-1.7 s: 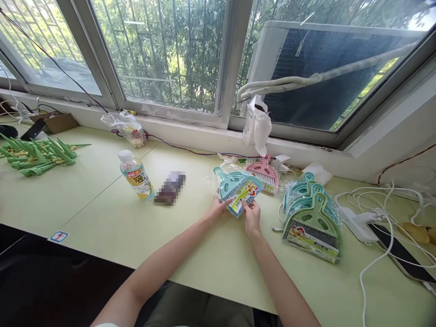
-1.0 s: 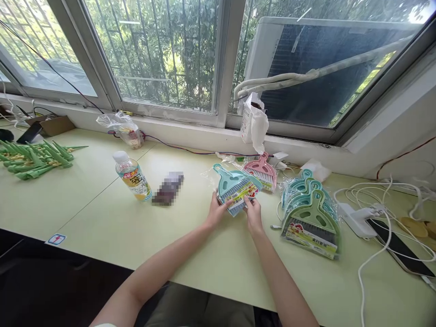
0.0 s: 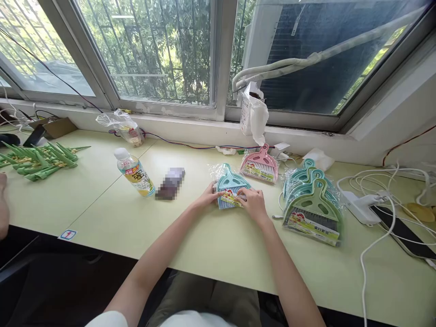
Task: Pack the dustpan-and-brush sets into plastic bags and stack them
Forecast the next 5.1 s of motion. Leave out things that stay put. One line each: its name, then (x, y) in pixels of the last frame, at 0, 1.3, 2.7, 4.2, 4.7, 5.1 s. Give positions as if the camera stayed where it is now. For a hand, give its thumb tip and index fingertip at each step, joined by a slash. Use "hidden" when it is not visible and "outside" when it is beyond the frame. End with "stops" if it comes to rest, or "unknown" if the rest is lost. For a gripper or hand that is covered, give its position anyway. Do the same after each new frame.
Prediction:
teal dustpan-and-brush set: (231, 185) (233, 177) (236, 178) (212, 201) (214, 200) (228, 183)
yellow-green label card: (232, 196) (240, 186) (243, 187) (221, 203) (222, 203) (234, 190)
clear plastic bag: (225, 179) (224, 173) (225, 173) (203, 195) (204, 195) (215, 177)
left hand: (226, 192)/(222, 181) (231, 195)/(220, 175) (223, 186)/(199, 170) (217, 192)/(224, 183) (220, 191)/(225, 181) (209, 177)/(195, 170)
right hand: (235, 195)/(237, 195) (243, 189)/(245, 187) (246, 188)/(248, 184) (223, 200)/(223, 196) (225, 198)/(224, 194) (239, 189)/(238, 185)

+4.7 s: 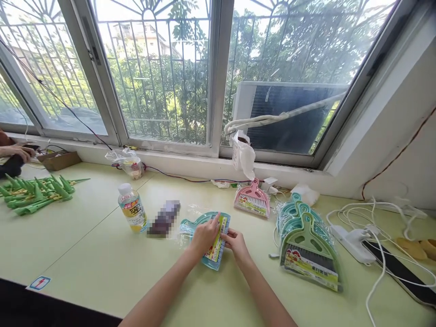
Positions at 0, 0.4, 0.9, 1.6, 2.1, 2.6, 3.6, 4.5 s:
teal dustpan-and-brush set: (210, 235) (223, 217) (228, 214) (217, 226) (215, 229) (216, 229) (227, 222) (229, 218)
yellow-green label card: (218, 239) (229, 224) (235, 222) (222, 232) (222, 232) (221, 234) (232, 228) (236, 225)
clear plastic bag: (200, 230) (211, 211) (221, 208) (211, 220) (208, 222) (209, 223) (220, 218) (224, 216)
left hand: (216, 225)/(221, 215) (205, 211)/(192, 204) (219, 219)/(217, 212) (217, 225)/(221, 217) (219, 226)/(221, 215) (217, 229)/(221, 216) (220, 232)/(225, 228) (225, 234)/(231, 229)
right hand: (220, 233)/(219, 229) (233, 224)/(232, 220) (237, 224)/(238, 218) (225, 230)/(226, 225) (223, 231)/(223, 227) (224, 231)/(224, 226) (234, 226)/(235, 221) (236, 225)/(238, 220)

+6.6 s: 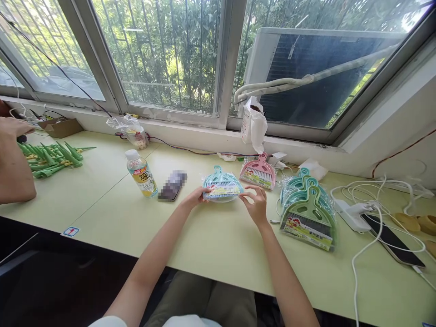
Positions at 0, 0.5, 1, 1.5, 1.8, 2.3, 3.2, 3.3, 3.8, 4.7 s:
teal dustpan-and-brush set: (221, 184) (231, 188) (234, 185) (290, 217) (326, 247) (312, 221) (311, 222) (311, 221) (312, 213) (305, 189)
yellow-green label card: (221, 193) (230, 198) (233, 195) (286, 234) (321, 262) (307, 234) (307, 237) (306, 236) (309, 230) (303, 200)
clear plastic bag: (221, 183) (230, 188) (234, 184) (290, 215) (326, 245) (312, 218) (311, 220) (311, 219) (312, 211) (305, 187)
stack of bagged green and teal dustpan sets: (307, 208) (307, 208) (307, 208) (307, 208) (307, 208) (307, 208) (307, 208) (307, 208) (303, 193) (300, 173)
left hand: (214, 192)/(214, 191) (221, 193)/(224, 195) (224, 193)/(222, 193) (231, 196)/(235, 199) (233, 197)/(234, 200) (233, 203)/(234, 203) stops
right hand: (242, 196)/(241, 195) (244, 195)/(250, 184) (247, 194)/(253, 184) (308, 233)/(313, 219) (349, 273)/(360, 263) (329, 239)/(341, 233) (328, 241)/(344, 231) (325, 241)/(341, 229) (298, 218)/(301, 204) (298, 194)/(303, 183)

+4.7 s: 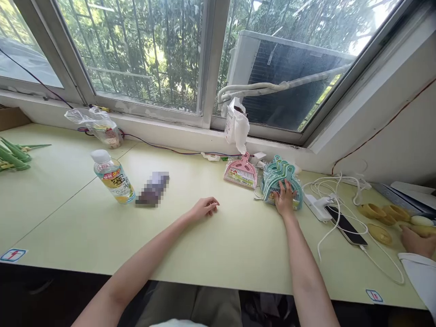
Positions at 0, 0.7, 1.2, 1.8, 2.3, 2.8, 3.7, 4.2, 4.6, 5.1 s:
teal dustpan-and-brush set: (283, 188) (287, 203) stops
yellow-green label card: (281, 198) (286, 214) stops
clear plastic bag: (283, 186) (287, 202) stops
pink dustpan: (241, 172) (241, 172) (240, 176) (206, 191) (194, 180) (195, 180) (201, 185) (203, 190) (222, 185) (232, 182)
pink brush with white bristles: (241, 173) (241, 173) (241, 176) (207, 192) (195, 181) (195, 181) (202, 185) (204, 190) (223, 185) (233, 182)
yellow-green label card: (240, 179) (240, 179) (243, 185) (211, 201) (196, 188) (196, 188) (204, 192) (206, 198) (226, 192) (236, 189)
clear plastic bag: (241, 170) (241, 170) (241, 174) (205, 190) (194, 178) (195, 178) (201, 182) (202, 187) (182, 173) (184, 168)
bagged pink dustpan-and-brush set: hidden hidden hidden (227, 185) (224, 187) (239, 168) (242, 172) stops
left hand: (218, 205)/(219, 207) (217, 203)/(218, 206) (194, 184)/(197, 186) (199, 191)/(203, 189) (183, 183)/(188, 175) (184, 182)/(191, 177) (184, 176)/(196, 177) (182, 178)/(190, 175) (168, 175)/(175, 171) (180, 175)/(185, 172)
right hand: (277, 193)/(281, 182) (251, 178)/(252, 166) (224, 178)/(222, 171) (192, 216)/(185, 203) (234, 181)/(238, 179) (250, 165)/(252, 160) (213, 193)/(214, 193) (212, 199)/(217, 196) (231, 193)/(236, 191) (239, 190)/(244, 190)

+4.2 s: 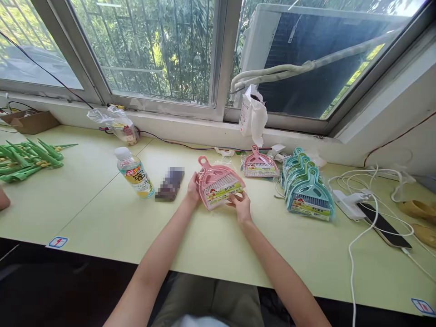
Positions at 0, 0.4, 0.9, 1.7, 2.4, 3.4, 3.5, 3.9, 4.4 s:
pink dustpan: (220, 184) (239, 179) (249, 176) (225, 189) (234, 196) (216, 206) (216, 201) stops
pink brush with white bristles: (221, 184) (240, 179) (250, 176) (226, 191) (233, 199) (263, 216) (258, 209) (255, 203) (256, 202)
yellow-green label card: (223, 193) (244, 186) (253, 184) (252, 192) hidden (243, 198) stops
clear plastic bag: (218, 182) (197, 167) (198, 162) stops
left hand: (197, 172)/(205, 169) (183, 169)/(190, 165) (195, 170)/(200, 166) (212, 175)/(219, 177) (228, 191)/(231, 191) (212, 182)/(212, 190) (208, 182)/(207, 190) (200, 177)/(199, 183) (194, 176)/(196, 181)
right hand: (229, 193)/(234, 191) (249, 187)/(254, 185) (258, 185)/(262, 184) (264, 190)/(262, 178) (231, 192)/(232, 189) (260, 198)/(264, 202) (256, 196)/(261, 198) (261, 189)/(262, 191) (268, 189)/(267, 192)

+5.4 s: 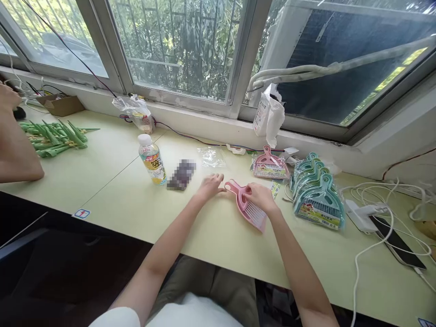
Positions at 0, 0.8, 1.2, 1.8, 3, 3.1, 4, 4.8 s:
pink dustpan: (249, 205) (250, 209) (242, 192) (220, 167) (240, 180) (242, 181) (251, 183) (253, 186)
pink brush with white bristles: (251, 207) (253, 212) (243, 194) (223, 168) (243, 180) (245, 181) (251, 183) (253, 185)
yellow-green label card: (275, 189) (275, 189) (275, 189) (255, 189) (252, 188) (253, 188) (256, 190) (258, 191)
clear plastic bag: (211, 157) (211, 157) (211, 157) (211, 157) (211, 157) (211, 157) (211, 157) (215, 171)
left hand: (227, 191)/(225, 183) (231, 193)/(237, 193) (232, 180)/(233, 174) (218, 171)/(214, 165) (241, 189)/(234, 179) (245, 193)/(237, 181) (224, 177)/(222, 167) (226, 189)/(235, 183)
right hand: (245, 194)/(247, 194) (244, 197)/(245, 198) (241, 182)/(243, 181) (246, 196)/(250, 188) (257, 187)/(251, 187) unknown

